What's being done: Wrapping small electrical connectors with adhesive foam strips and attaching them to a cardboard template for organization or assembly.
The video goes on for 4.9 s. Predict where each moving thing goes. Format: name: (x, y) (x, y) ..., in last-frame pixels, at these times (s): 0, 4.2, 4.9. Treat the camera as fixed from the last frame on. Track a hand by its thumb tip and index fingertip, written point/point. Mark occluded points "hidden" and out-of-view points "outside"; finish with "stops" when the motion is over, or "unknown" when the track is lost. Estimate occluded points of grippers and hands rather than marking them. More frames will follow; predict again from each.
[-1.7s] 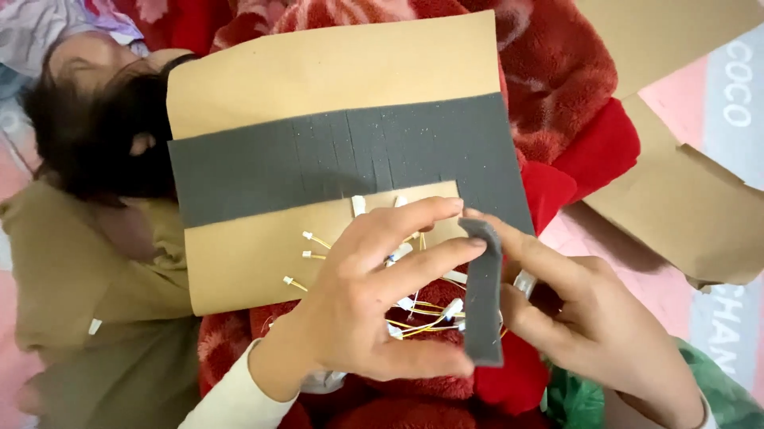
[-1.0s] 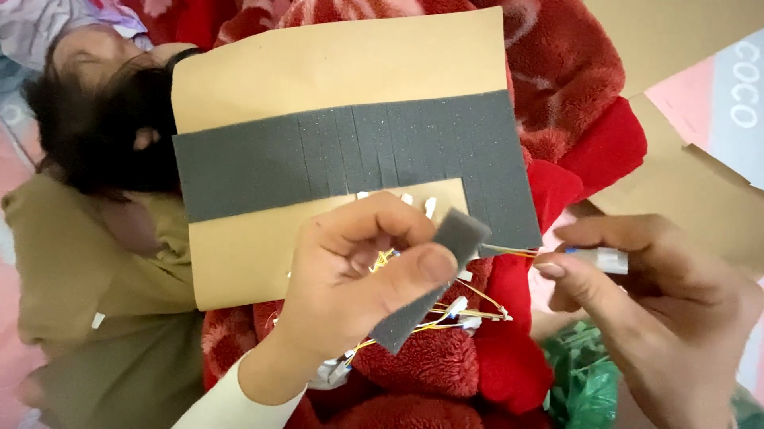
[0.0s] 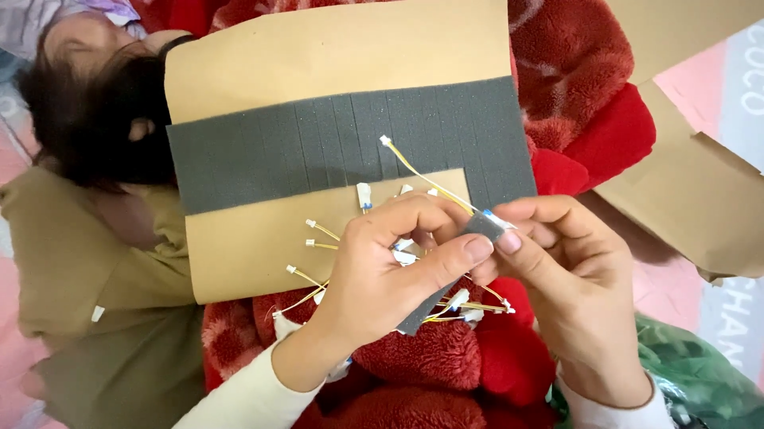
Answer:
gray foam strip: (446, 279) (428, 274) (434, 280)
white connector with yellow wires: (483, 216) (421, 205) (445, 227)
left hand: (477, 255)/(456, 266) (458, 252)/(435, 256) (462, 255)/(447, 264)
right hand: (509, 244)/(504, 215) (557, 287)/(547, 191) (489, 263)/(486, 244)

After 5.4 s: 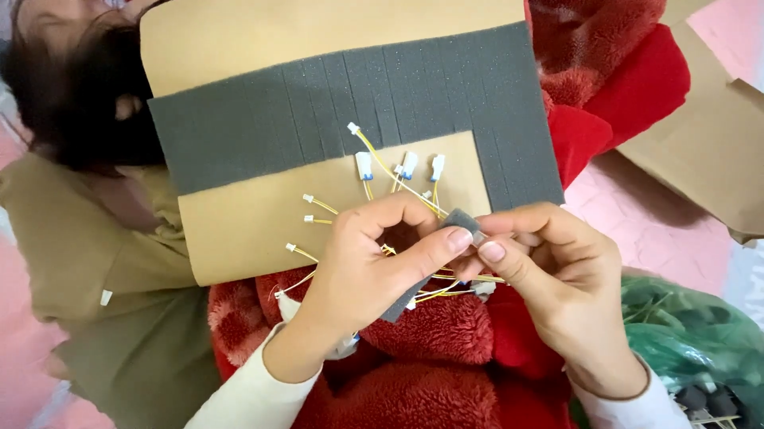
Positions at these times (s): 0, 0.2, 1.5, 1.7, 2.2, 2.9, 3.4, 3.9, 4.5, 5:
gray foam strip: (425, 269) (416, 275) (455, 205) (461, 209) (469, 231) (462, 251) (465, 262) (468, 264) (435, 289) hidden
white connector with yellow wires: (439, 211) (437, 214) (453, 259) (460, 259) (476, 251) (479, 256) (483, 261) (467, 264) (421, 292) (329, 165)
left hand: (455, 244)/(441, 253) (453, 236)/(442, 253) (444, 232)/(441, 148) (445, 244)/(446, 201) (458, 269)/(471, 202) (457, 282)/(472, 240) (462, 291)/(479, 251) (466, 290)/(473, 251) (434, 262)/(431, 256) (313, 194)/(300, 172)
right hand: (488, 251)/(484, 227) (467, 264)/(476, 241) (468, 276)/(467, 260) (477, 270)/(474, 252) (492, 266)/(492, 233) (490, 276)/(497, 245) (493, 275)/(501, 259) (498, 261)/(489, 234) (463, 289)/(452, 279) (433, 171)/(446, 152)

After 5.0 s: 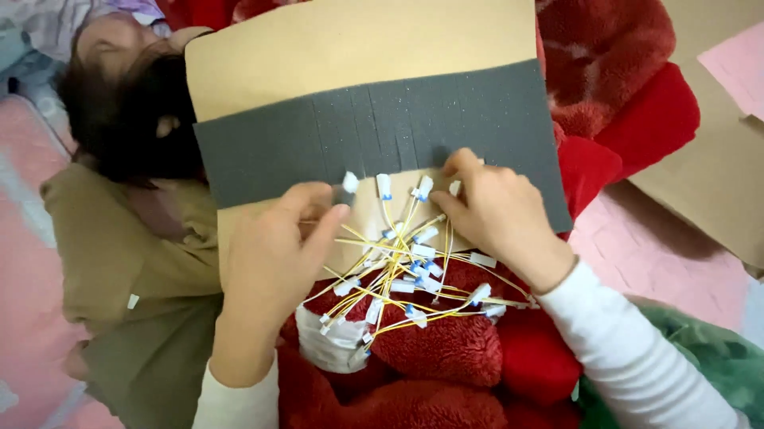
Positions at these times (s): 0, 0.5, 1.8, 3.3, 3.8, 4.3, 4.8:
gray foam strip: (382, 127) hidden (456, 291) (460, 236) (458, 235) (460, 224) (464, 212)
white connector with yellow wires: (454, 191) (469, 210) (522, 225) (451, 224) (434, 244) (458, 259) (479, 257)
left hand: (333, 212)/(322, 190) (399, 156)/(406, 139) (475, 269)/(475, 260) (469, 248)/(452, 261) (473, 268)/(479, 219) (457, 209)/(418, 229) (451, 243)/(465, 162)
right hand: (445, 192)/(458, 175) (483, 201)/(471, 183) (546, 235)/(534, 200) (482, 270)/(497, 260) (481, 287)/(489, 272) (479, 274)/(479, 265) (490, 269)/(493, 253)

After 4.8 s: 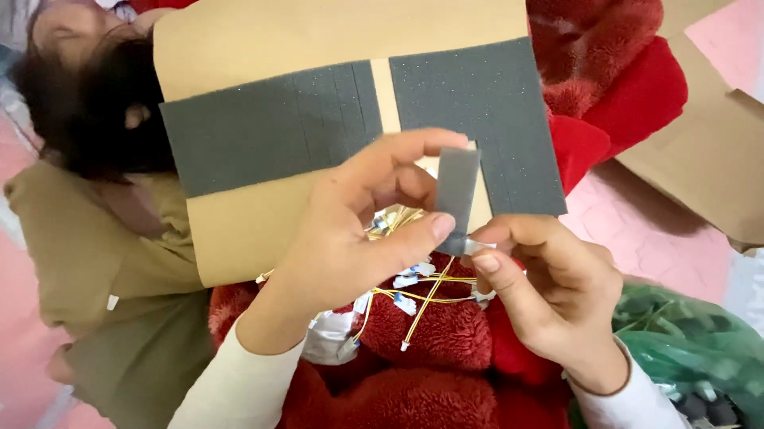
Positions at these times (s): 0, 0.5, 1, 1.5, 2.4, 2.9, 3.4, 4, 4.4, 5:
gray foam strip: (455, 200) (471, 243) (460, 237) (457, 249) (332, 189) (346, 195) stops
white connector with yellow wires: (470, 247) (490, 240) (480, 248) (479, 249) (347, 182) (361, 189) stops
gray foam strip: (483, 131) (483, 131) (483, 131) (483, 131) (483, 131) (483, 131) (488, 122) (493, 165) (408, 148) (432, 207)
white connector with yellow wires: hidden hidden hidden hidden (459, 232) (480, 278) (599, 172) (518, 126) (571, 147) (514, 199)
left hand: (442, 233)/(455, 147) (458, 272)/(478, 228) (455, 273)/(474, 231) (452, 282)/(470, 233) (343, 199)/(337, 175) (487, 215)/(485, 202) (506, 210)/(508, 193) (476, 208)/(493, 195) (401, 167)/(410, 133) (419, 202)/(426, 187)
right hand: (482, 258)/(485, 242) (493, 250)/(495, 233) (496, 257)/(497, 238) (492, 262)/(491, 241) (488, 234)/(478, 218) (480, 293)/(469, 276) (593, 203)/(578, 186) (526, 143)/(524, 141) (573, 146)/(556, 154) (535, 197)/(502, 201)

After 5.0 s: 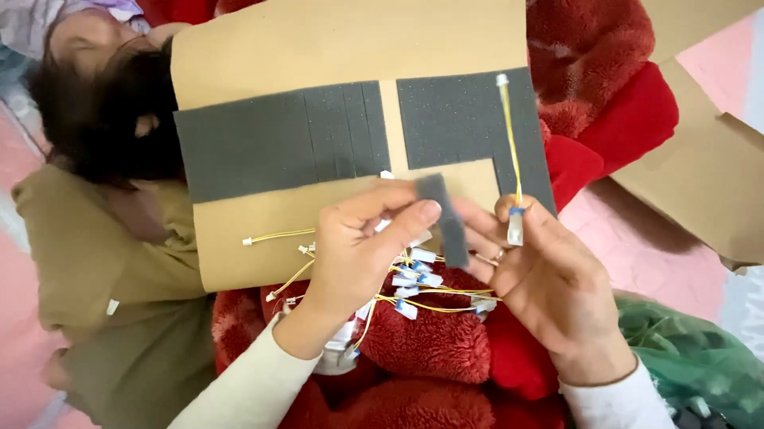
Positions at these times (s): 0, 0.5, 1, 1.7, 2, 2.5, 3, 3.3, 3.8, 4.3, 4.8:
gray foam strip: (445, 222) (442, 267) (440, 267) (437, 273) (439, 267) (438, 268) (426, 275) (472, 229) (465, 221) (464, 197) (485, 207)
white connector with yellow wires: (516, 214) (481, 235) (481, 234) (476, 230) (477, 225) (475, 226) (465, 233) (487, 230) (480, 255) (482, 245) (483, 243)
left hand: (425, 215)/(431, 200) (464, 242)/(459, 246) (463, 238)/(456, 247) (457, 239)/(456, 244) (455, 233)/(458, 241) (459, 234)/(459, 245) (460, 235)/(448, 253) (473, 253)/(465, 230) (473, 243)/(448, 229) (459, 230)/(448, 121) (473, 250)/(475, 222)
right hand: (535, 212)/(504, 215) (507, 214)/(496, 230) (503, 213)/(492, 230) (500, 228)/(487, 225) (502, 223)/(490, 225) (501, 222)/(487, 225) (476, 253)/(481, 243) (509, 238)/(503, 229) (491, 262)/(489, 242) (497, 249)/(490, 237) (495, 251)/(494, 243)

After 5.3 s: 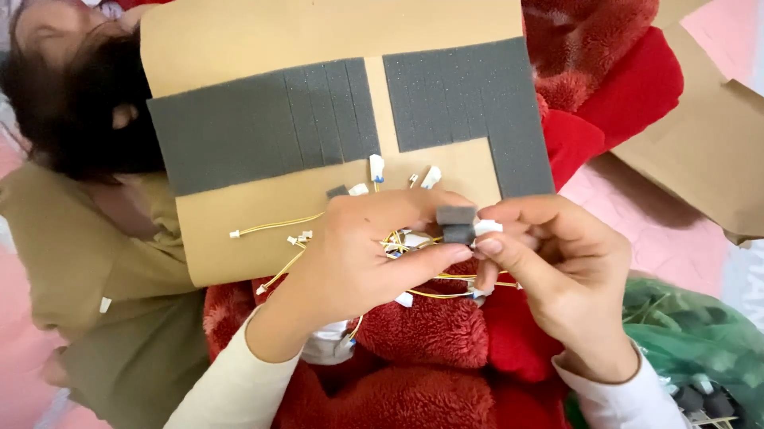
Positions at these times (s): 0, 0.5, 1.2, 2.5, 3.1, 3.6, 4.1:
gray foam strip: (456, 224) (454, 236) (464, 242) (326, 178) stops
white connector with yellow wires: (481, 228) (478, 239) (479, 242) (341, 172) stops
white connector with yellow wires: hidden hidden hidden (437, 243) (565, 179) (566, 179) (557, 135)
gray foam strip: (494, 129) (494, 129) (494, 129) (494, 129) (494, 129) (506, 131) (524, 169)
left hand: (453, 258)/(467, 216) (456, 266)/(472, 226) (466, 271)/(475, 223) (448, 246)/(432, 238) (516, 203)/(513, 197) (526, 206)/(521, 198) (490, 213)/(489, 201)
right hand: (486, 246)/(488, 221) (481, 263)/(485, 225) (489, 248)/(496, 239) (462, 261)/(458, 241) (571, 192)/(556, 183) (577, 192)/(560, 186) (551, 162)/(545, 144)

